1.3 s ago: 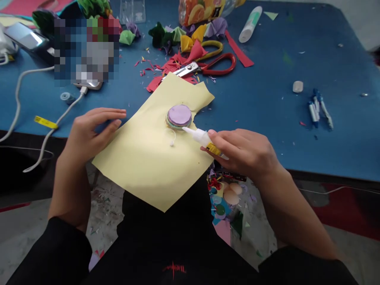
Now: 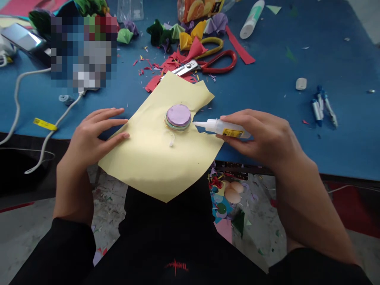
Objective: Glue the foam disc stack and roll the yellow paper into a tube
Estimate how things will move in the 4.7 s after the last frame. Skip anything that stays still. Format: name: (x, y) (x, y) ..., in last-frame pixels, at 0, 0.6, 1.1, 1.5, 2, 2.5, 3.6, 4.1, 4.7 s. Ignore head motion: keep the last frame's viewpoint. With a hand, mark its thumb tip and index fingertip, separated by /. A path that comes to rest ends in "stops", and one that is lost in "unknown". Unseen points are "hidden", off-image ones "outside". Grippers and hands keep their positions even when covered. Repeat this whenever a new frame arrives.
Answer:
white glue bottle with yellow label: (224, 129) (214, 129) (207, 132) (206, 135) (204, 136) (205, 135) (202, 144) (199, 145) (213, 135)
yellow paper sheet: (163, 142) (157, 137) (153, 138) (152, 139) hidden hidden (152, 138) stops
left hand: (128, 135)/(130, 126) (187, 179)/(199, 161) (174, 185)/(187, 160) (175, 183)/(187, 160) unknown
right hand: (222, 133)/(215, 120) (212, 134)/(204, 121) (209, 137)/(198, 129) (211, 140)/(200, 132) (208, 141)/(197, 132) (207, 141)/(200, 131) (203, 146)/(194, 135) (201, 148)/(191, 133) (203, 140)/(203, 125)

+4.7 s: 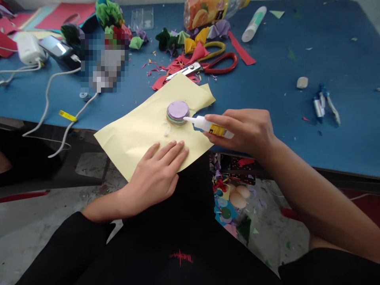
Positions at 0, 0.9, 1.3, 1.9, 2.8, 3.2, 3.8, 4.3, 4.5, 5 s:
white glue bottle with yellow label: (213, 127) (201, 131) (209, 128) (209, 129) (206, 125) (205, 126) (208, 124) stops
yellow paper sheet: (156, 130) (150, 124) (151, 122) (151, 122) stops
left hand: (175, 167)/(188, 149) (142, 155)/(152, 140) stops
right hand: (203, 132)/(203, 119) (200, 136)/(194, 124) (205, 131)/(201, 117) (204, 134)/(198, 120) (205, 128)/(198, 117) (205, 129)/(200, 120) (206, 126)/(201, 117) (206, 127)/(199, 115) (208, 126)/(203, 111) (207, 129)/(201, 112)

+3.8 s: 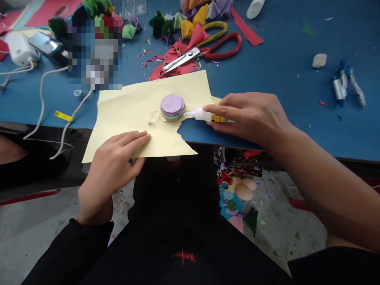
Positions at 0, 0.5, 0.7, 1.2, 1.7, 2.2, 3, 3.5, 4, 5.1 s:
white glue bottle with yellow label: (210, 116) (210, 115) (213, 112) (212, 114) (213, 112) (210, 117) (219, 105) (201, 112) (200, 112) (191, 125)
yellow paper sheet: (150, 116) (150, 115) (150, 115) (150, 115) (150, 115) (150, 115) (145, 108) (142, 106) (142, 106) (146, 104)
foam disc stack with purple top: (173, 107) (173, 107) (173, 107) (173, 107) (173, 107) (173, 107) (167, 109) (164, 110) stops
left hand: (140, 151)/(151, 138) (141, 151)/(151, 138) (140, 151)/(151, 138) (140, 150)/(150, 137) (141, 150)/(150, 137) (141, 150)/(150, 137) (119, 141)/(137, 130) (119, 137)/(129, 122) (121, 139)/(130, 121) (122, 139)/(129, 123)
right hand: (208, 118)/(202, 108) (207, 119)/(200, 106) (209, 117)/(203, 102) (209, 121)/(201, 103) (208, 118)/(203, 101) (208, 124)/(199, 107) (213, 116)/(208, 93) (201, 116)/(191, 103) (200, 117)/(189, 105) (204, 125)/(181, 126)

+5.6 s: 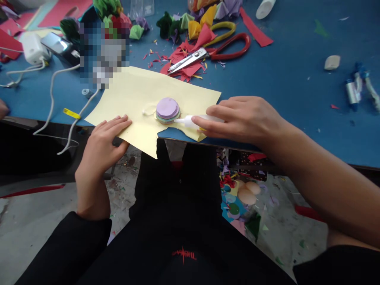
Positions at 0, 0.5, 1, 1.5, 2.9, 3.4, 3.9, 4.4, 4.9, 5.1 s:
white glue bottle with yellow label: (198, 122) (200, 119) (203, 116) (204, 110) (200, 111) (201, 107) (207, 111) (214, 124) (198, 122) (195, 124)
yellow paper sheet: (151, 104) (151, 103) (150, 103) (149, 99) (148, 96) (148, 96) (148, 100) (164, 92) stops
left hand: (127, 137)/(134, 122) (127, 137)/(134, 120) (125, 136)/(134, 119) (116, 130)/(132, 119) (119, 115)/(129, 107) (119, 115)/(130, 106) (120, 117)/(136, 116) (135, 91)/(144, 90) (141, 90)/(144, 85) (140, 89)/(143, 85)
right hand: (204, 127)/(191, 120) (204, 126)/(194, 118) (207, 122)/(196, 112) (207, 114)/(198, 104) (204, 112)/(191, 107) (205, 110)/(192, 102) (210, 113)/(201, 105) (215, 127)/(209, 117) (199, 127)/(192, 118) (198, 128)/(191, 122)

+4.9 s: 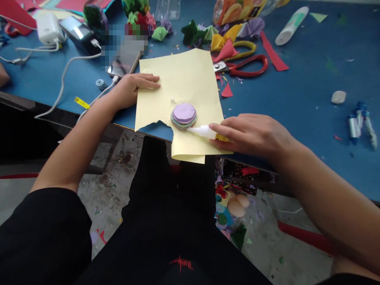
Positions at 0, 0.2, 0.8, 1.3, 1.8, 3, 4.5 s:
left hand: (159, 91)/(159, 86) (158, 90)/(159, 86) (159, 90)/(157, 85) (140, 85)/(155, 85) (145, 85)/(156, 85) (143, 88)/(155, 86) (143, 90)/(155, 86)

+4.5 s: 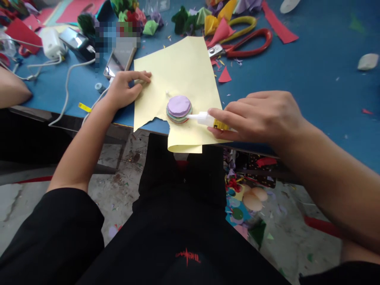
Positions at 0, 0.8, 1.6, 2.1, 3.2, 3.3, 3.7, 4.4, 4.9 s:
white glue bottle with yellow label: (213, 120) (218, 114) (210, 118) (219, 104) (219, 106) (213, 109) (209, 110) (218, 99) (217, 98)
yellow paper sheet: (176, 86) (177, 86) (176, 86) (177, 85) (188, 83) (192, 83) (195, 84) stops
left hand: (138, 87)/(151, 82) (141, 88)/(152, 82) (140, 88)/(152, 82) (139, 88)/(152, 82) (179, 66)/(175, 53) (185, 64)/(185, 52) (179, 63)/(187, 41) (185, 60)/(187, 51) (189, 58)/(192, 53)
right hand: (208, 128)/(205, 113) (213, 119)/(210, 109) (212, 119)/(207, 107) (216, 110)/(213, 98) (217, 112)/(210, 99) (212, 113)/(205, 100) (210, 112)/(203, 100) (216, 103)/(212, 90) (217, 102)/(211, 89)

